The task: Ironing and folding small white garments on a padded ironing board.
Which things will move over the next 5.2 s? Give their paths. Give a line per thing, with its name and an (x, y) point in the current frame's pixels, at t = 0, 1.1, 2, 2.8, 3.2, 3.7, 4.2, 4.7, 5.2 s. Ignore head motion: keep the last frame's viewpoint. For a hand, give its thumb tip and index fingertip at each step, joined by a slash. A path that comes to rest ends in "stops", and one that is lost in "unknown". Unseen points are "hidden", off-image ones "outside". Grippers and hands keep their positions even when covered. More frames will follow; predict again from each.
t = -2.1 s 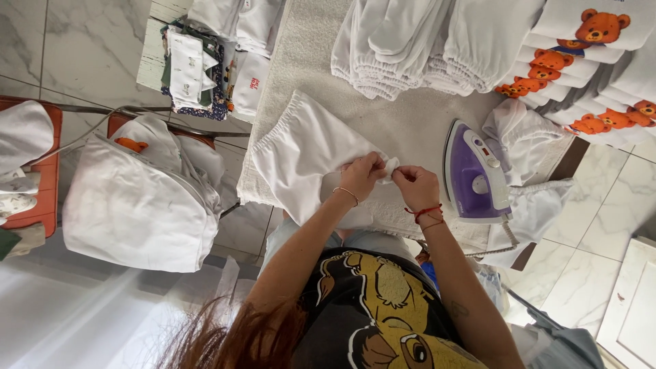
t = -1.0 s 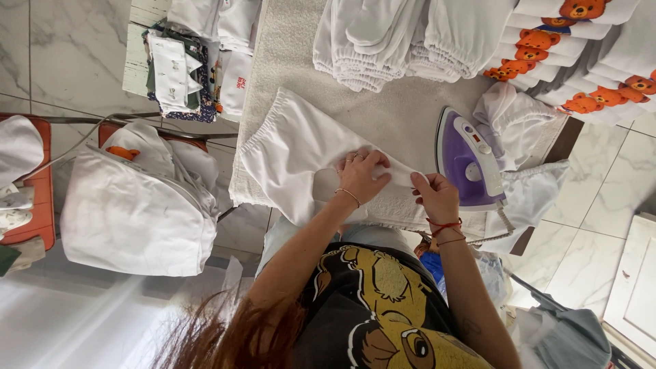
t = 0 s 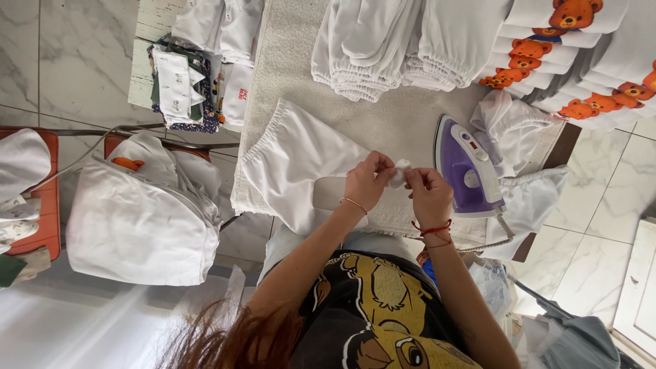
white footed baby pants: (297, 156) (300, 158) (302, 158) (304, 162) (308, 164) (291, 161) (277, 174) (280, 170) (282, 183)
purple and white iron: (467, 170) (467, 170) (467, 170) (467, 170) (429, 191) (330, 161) (314, 158) (306, 152) (287, 157)
left hand: (395, 170)/(390, 169) (389, 208)/(392, 172) (388, 167)/(382, 160) (360, 145)/(359, 147) (291, 121)/(270, 115) (275, 114)/(269, 112) (261, 155)/(247, 155) (261, 195)/(260, 205) (257, 210)/(261, 213)
right hand: (408, 170)/(410, 176) (417, 190)/(424, 190) (398, 214)/(405, 210) (440, 186)/(448, 179) (426, 200)/(437, 174) (328, 172)/(332, 142) (314, 169)/(315, 138) (304, 161)/(308, 134) (285, 171)/(282, 151)

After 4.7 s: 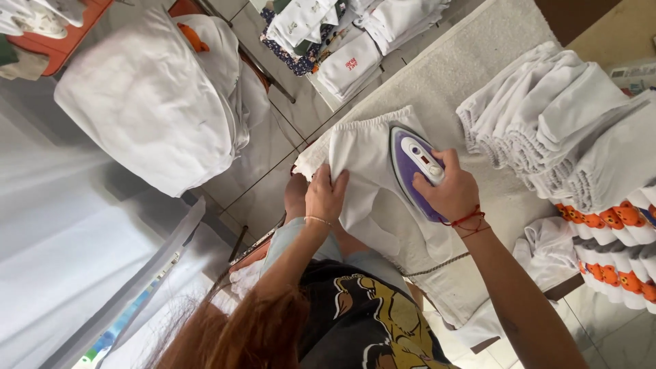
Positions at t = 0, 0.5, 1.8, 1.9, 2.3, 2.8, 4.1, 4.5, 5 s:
white footed baby pants: (369, 164) (361, 175) (365, 150) (367, 148) (365, 150) (388, 171) (390, 190) (406, 198) (402, 192)
purple and white iron: (418, 169) (402, 163) (358, 183) (358, 182) (365, 184) (475, 233) (499, 254) stops
left hand: (346, 176)/(332, 182) (330, 186)/(327, 189) (352, 229)/(344, 229) (351, 235)/(342, 234) (313, 197)/(301, 199) (363, 152)/(357, 136) (361, 157)/(340, 140) (365, 150)/(357, 134) (356, 152)/(357, 128)
right hand: (414, 177)/(432, 157) (391, 173)/(404, 155) (346, 211)/(344, 189) (343, 208)/(343, 186) (349, 205)/(352, 183) (478, 221)/(500, 222) (420, 248)/(432, 244) (466, 263)/(478, 254) (470, 261)/(470, 253)

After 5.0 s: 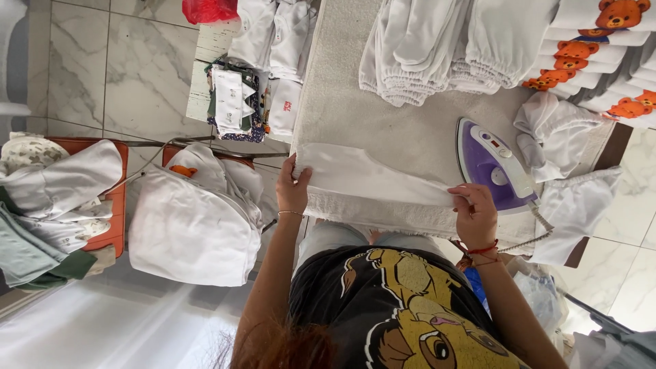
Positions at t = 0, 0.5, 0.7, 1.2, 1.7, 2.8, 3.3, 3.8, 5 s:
white footed baby pants: (364, 176) (360, 174) (356, 174) (353, 176) (413, 184) (442, 166) outside (533, 26) (533, 26)
white footed baby pants: (556, 133) (556, 133) (556, 133) (556, 133) (556, 133) (556, 133) (556, 133) (558, 128) outside
left hand: (308, 172)/(297, 155) (315, 178)/(293, 172) (309, 179)/(292, 174) (302, 179)/(286, 173) (394, 224)/(398, 203) (448, 154)/(442, 134) outside (607, 138)/(642, 129) outside
right hand: (458, 194)/(451, 188) (401, 201)/(402, 179) (396, 204)/(417, 172) (411, 181)/(425, 160) (440, 194)/(454, 172) (421, 184)/(417, 157) (549, 49)/(564, 36) (558, 126)/(554, 138) outside

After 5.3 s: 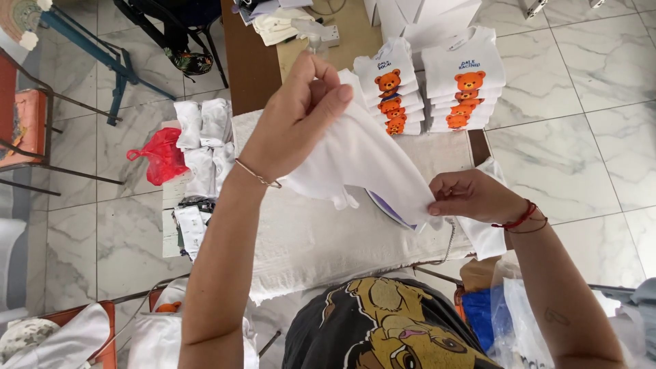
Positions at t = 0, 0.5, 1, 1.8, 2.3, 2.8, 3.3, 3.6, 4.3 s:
white footed baby pants: (354, 154) (325, 172) (298, 199) (284, 231) (278, 230) (272, 230) stops
left hand: (347, 91)/(329, 98) (310, 130)/(268, 121) (238, 216)/(255, 223) (346, 248)/(340, 245) (333, 242)/(328, 238) (313, 237)/(309, 235) (324, 235)/(321, 233) (320, 236)/(316, 238) (316, 230)/(310, 229)
right hand: (433, 212)/(428, 208) (420, 226)/(421, 213) (406, 197)/(393, 192) (368, 226)/(372, 228) (341, 227)/(339, 220) (318, 232)/(322, 229) (322, 228)/(320, 227) (321, 225)/(320, 225) (320, 229)/(326, 229)

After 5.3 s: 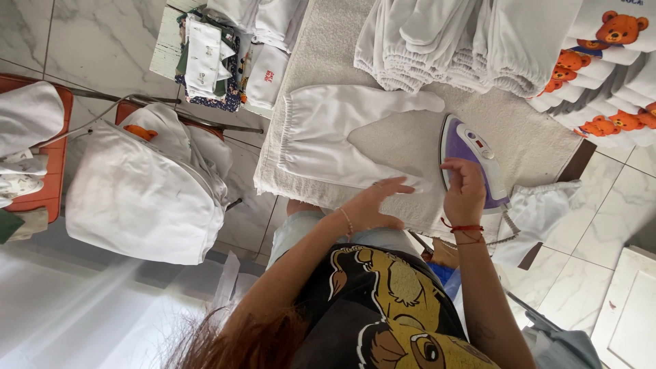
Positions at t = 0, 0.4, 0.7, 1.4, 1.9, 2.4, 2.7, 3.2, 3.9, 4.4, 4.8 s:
white footed baby pants: (325, 133) (325, 137) (340, 126) (344, 144) (335, 142) (329, 137) (325, 126) (320, 138) (319, 132) (330, 137) (366, 164)
purple and white iron: (473, 162) (473, 162) (473, 162) (473, 162) (473, 162) (403, 207) (325, 176) (383, 201) (373, 181) (470, 175) (485, 183)
left hand: (404, 220)/(409, 186) (294, 165)/(279, 163) (306, 128)/(297, 122) (306, 163)/(316, 137) (294, 169)/(301, 144) (287, 164)/(293, 139) (280, 167)/(287, 140) (280, 167)/(285, 141) (280, 154)/(280, 140) (309, 122)/(297, 113) (355, 172)/(340, 177)
right hand: (453, 167)/(441, 169) (393, 196)/(397, 187) (441, 172)/(440, 175) (398, 203)/(400, 199) (473, 172)/(499, 162) (397, 216)/(400, 195) (320, 188)/(324, 159) (374, 210)/(380, 184) (361, 188)/(371, 162) (449, 150)/(456, 134) (376, 155)/(365, 120)

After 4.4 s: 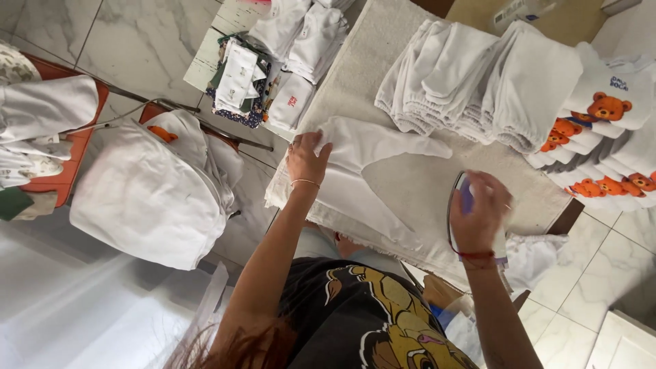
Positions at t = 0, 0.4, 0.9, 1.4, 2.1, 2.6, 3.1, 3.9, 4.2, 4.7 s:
white footed baby pants: (346, 164) (381, 192) (346, 193) (332, 168) (335, 170) (335, 170) (334, 170) (325, 171) (330, 171) (317, 164)
purple and white iron: (472, 215) (485, 224) (485, 224) (485, 224) (485, 224) (485, 224) (482, 222) (367, 169) (415, 237) (351, 177)
left hand: (330, 148)/(320, 139) (371, 197)/(357, 200) (339, 150)/(327, 141) (403, 214)/(413, 200) (414, 217)/(422, 194) (417, 223)/(422, 192) (409, 263)/(429, 239) (319, 140)/(310, 135) (303, 177)/(287, 177) (277, 175)/(275, 180)
right hand: (455, 190)/(463, 176) (390, 185)/(385, 153) (416, 233)/(416, 231) (421, 231)/(428, 227) (431, 228)/(436, 227) (422, 232)/(429, 228) (478, 219)/(508, 216) (361, 172)/(372, 151) (409, 237)/(418, 214) (349, 193)/(335, 172)

